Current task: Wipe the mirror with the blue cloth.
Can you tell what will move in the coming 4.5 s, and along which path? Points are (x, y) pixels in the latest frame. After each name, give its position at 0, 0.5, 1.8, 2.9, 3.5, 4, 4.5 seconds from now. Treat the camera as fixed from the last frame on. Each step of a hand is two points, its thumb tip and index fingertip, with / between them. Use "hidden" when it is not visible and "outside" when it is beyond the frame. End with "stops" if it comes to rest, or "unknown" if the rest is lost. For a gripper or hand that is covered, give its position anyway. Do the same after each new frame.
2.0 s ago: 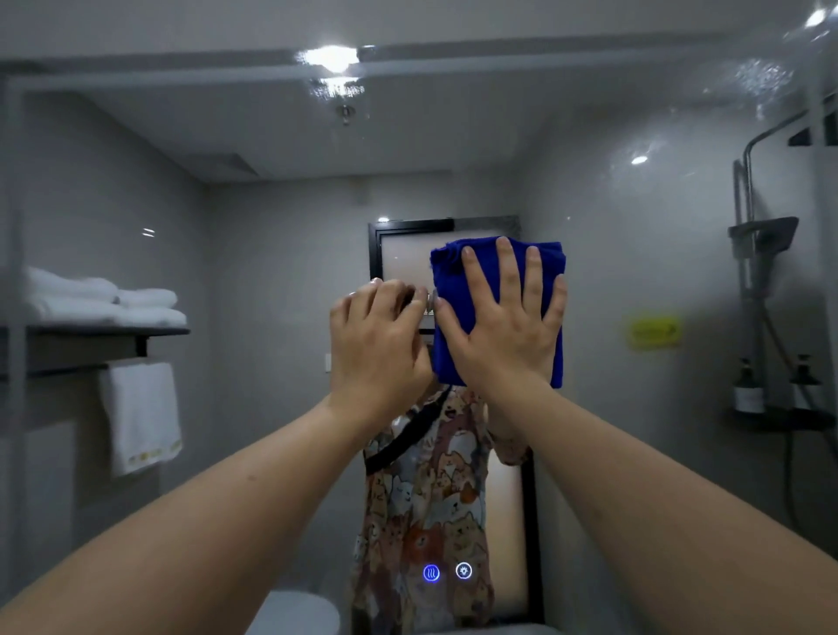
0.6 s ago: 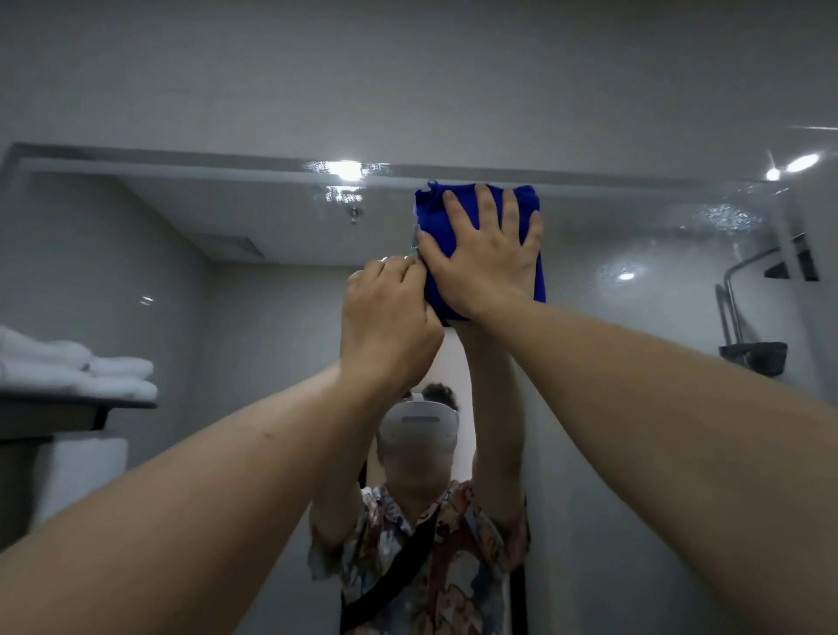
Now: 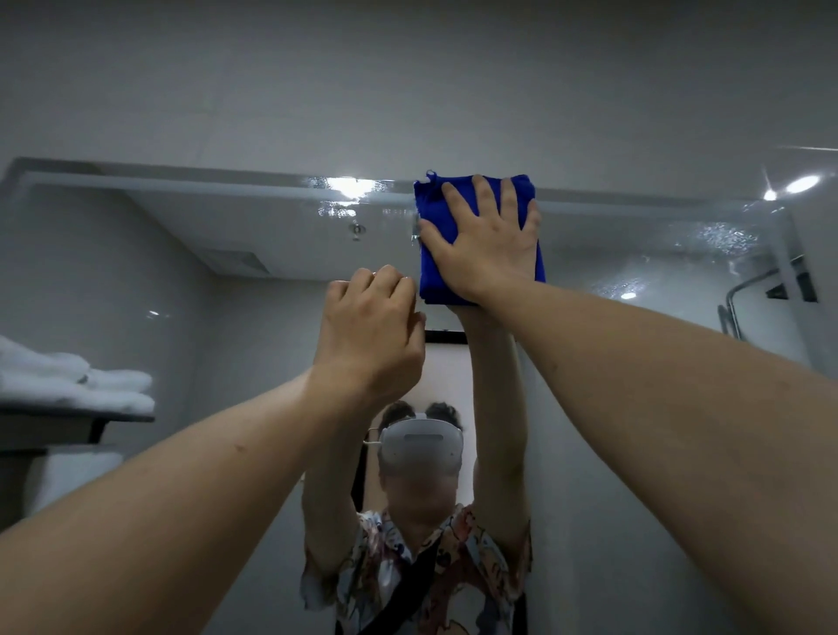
folded blue cloth: (478, 240) (538, 248) (594, 360) (609, 583) outside outside outside
left hand: (417, 313)/(404, 302) (479, 298)/(468, 282) (498, 408)/(496, 372) outside/(498, 542) outside outside outside
right hand: (426, 219)/(452, 182) (491, 225)/(517, 188) (542, 342)/(574, 296) (537, 572)/(575, 493) outside outside outside

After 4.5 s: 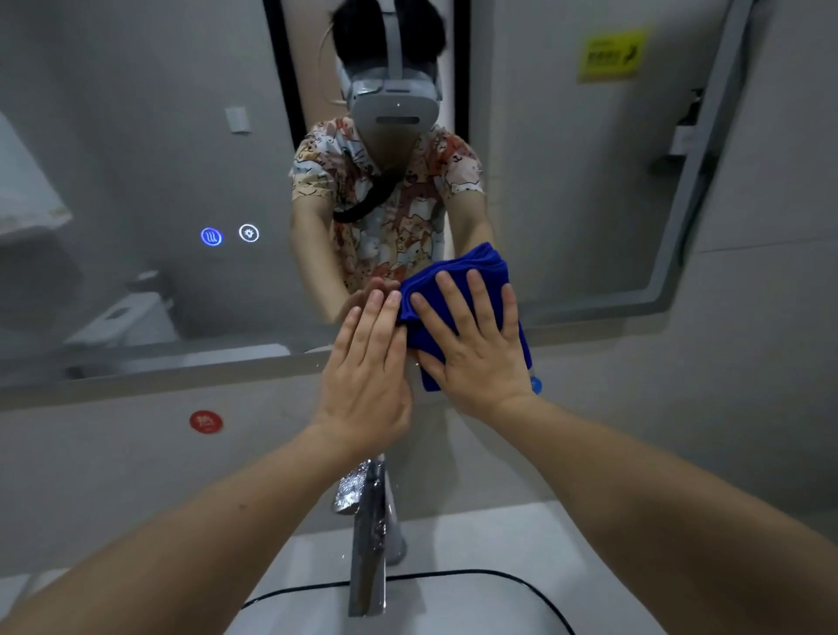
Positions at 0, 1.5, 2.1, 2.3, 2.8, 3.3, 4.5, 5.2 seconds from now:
folded blue cloth: (466, 318) outside outside outside outside outside outside outside
left hand: (399, 366)/(397, 310) outside outside outside outside outside outside outside
right hand: (420, 345)/(424, 288) outside outside outside outside outside outside outside

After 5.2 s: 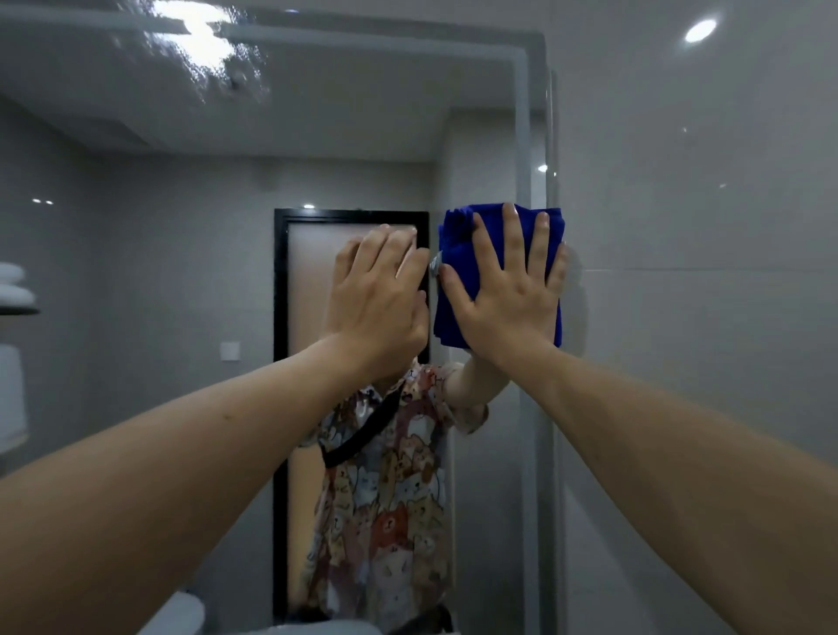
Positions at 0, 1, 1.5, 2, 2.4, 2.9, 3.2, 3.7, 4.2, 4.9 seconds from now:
folded blue cloth: (500, 276) (518, 560) (519, 630) outside outside outside outside outside outside outside
left hand: (417, 295)/(414, 259) outside/(448, 576) outside outside outside outside outside outside outside outside
right hand: (451, 267)/(484, 218) (466, 575)/(486, 506) outside/(465, 601) outside/(395, 626) outside outside outside outside outside outside

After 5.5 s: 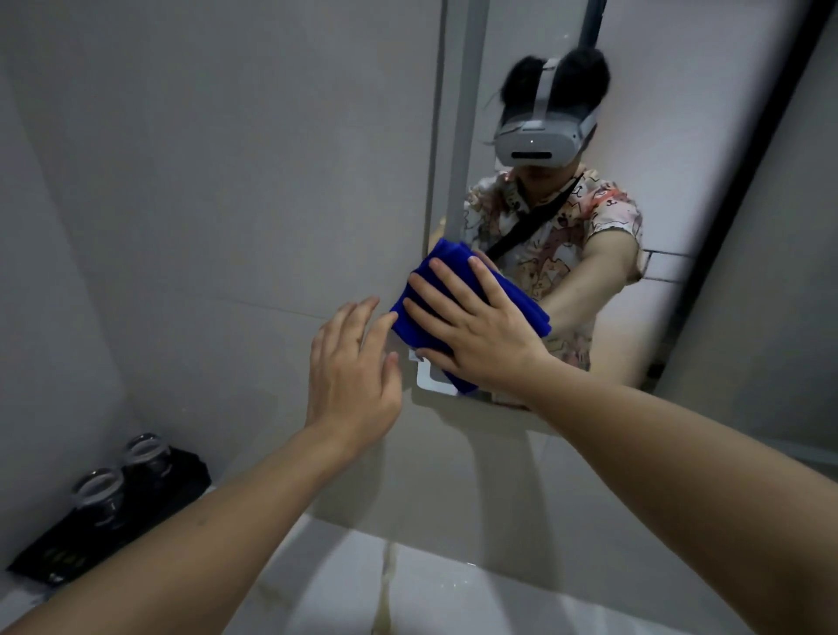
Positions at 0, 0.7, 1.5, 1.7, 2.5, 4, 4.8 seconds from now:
folded blue cloth: (467, 316) (594, 303) (834, 357) outside outside outside outside
left hand: (387, 357)/(387, 318) (491, 343)/(490, 304) (766, 378)/(780, 323) (824, 383)/(837, 328) outside outside outside
right hand: (423, 340)/(415, 288) (539, 313)/(568, 253) (761, 350)/(823, 294) (819, 358)/outside outside outside outside

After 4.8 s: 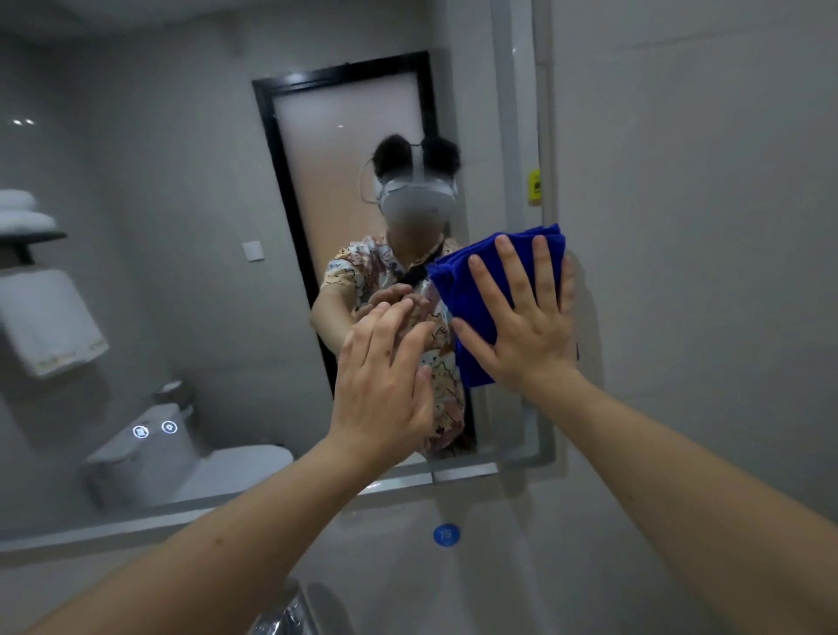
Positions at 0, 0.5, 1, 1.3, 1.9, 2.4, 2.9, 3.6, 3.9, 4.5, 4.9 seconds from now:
folded blue cloth: (504, 305) (437, 302) (299, 304) (200, 316) (154, 325) (34, 351) outside outside outside outside outside
left hand: (421, 369)/(422, 322) (354, 358)/(353, 304) (204, 366)/(199, 313) (89, 383)/(81, 330) outside outside outside outside outside outside outside
right hand: (460, 312)/(485, 251) (387, 308)/(412, 245) (252, 315)/(267, 247) (155, 326)/(165, 260) (112, 339)/(109, 273) outside outside outside outside outside outside

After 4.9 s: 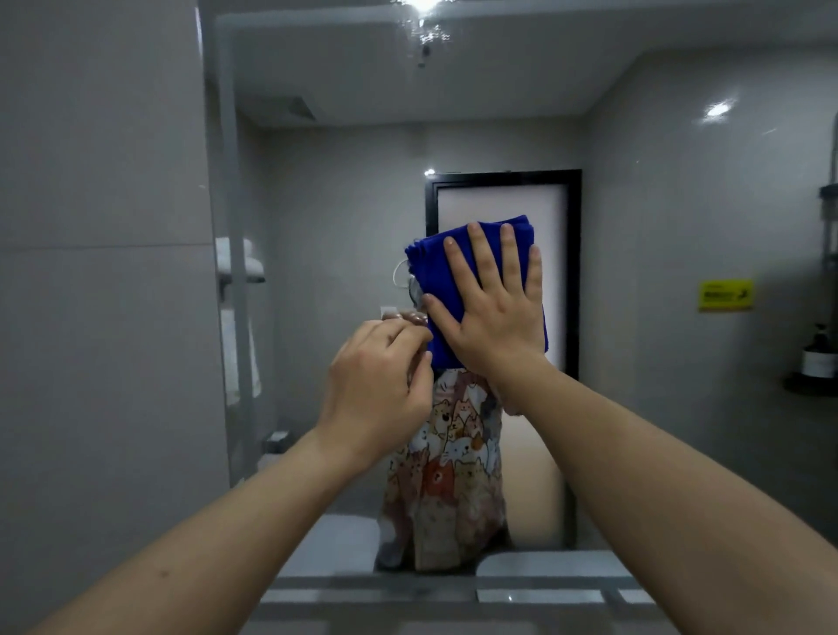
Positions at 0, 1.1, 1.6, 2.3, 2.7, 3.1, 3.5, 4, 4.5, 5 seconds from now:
folded blue cloth: (478, 292) (628, 307) (648, 305) outside outside outside outside outside outside (705, 189)
left hand: (422, 357)/(426, 340) (598, 361)/(592, 349) (649, 350)/(637, 336) outside outside outside outside outside (837, 227)/(773, 226) (736, 220)/(643, 220)
right hand: (433, 296)/(460, 236) (581, 311)/(606, 250) (601, 312)/(619, 249) outside outside outside outside outside (802, 175)/(826, 118) (664, 182)/(686, 127)

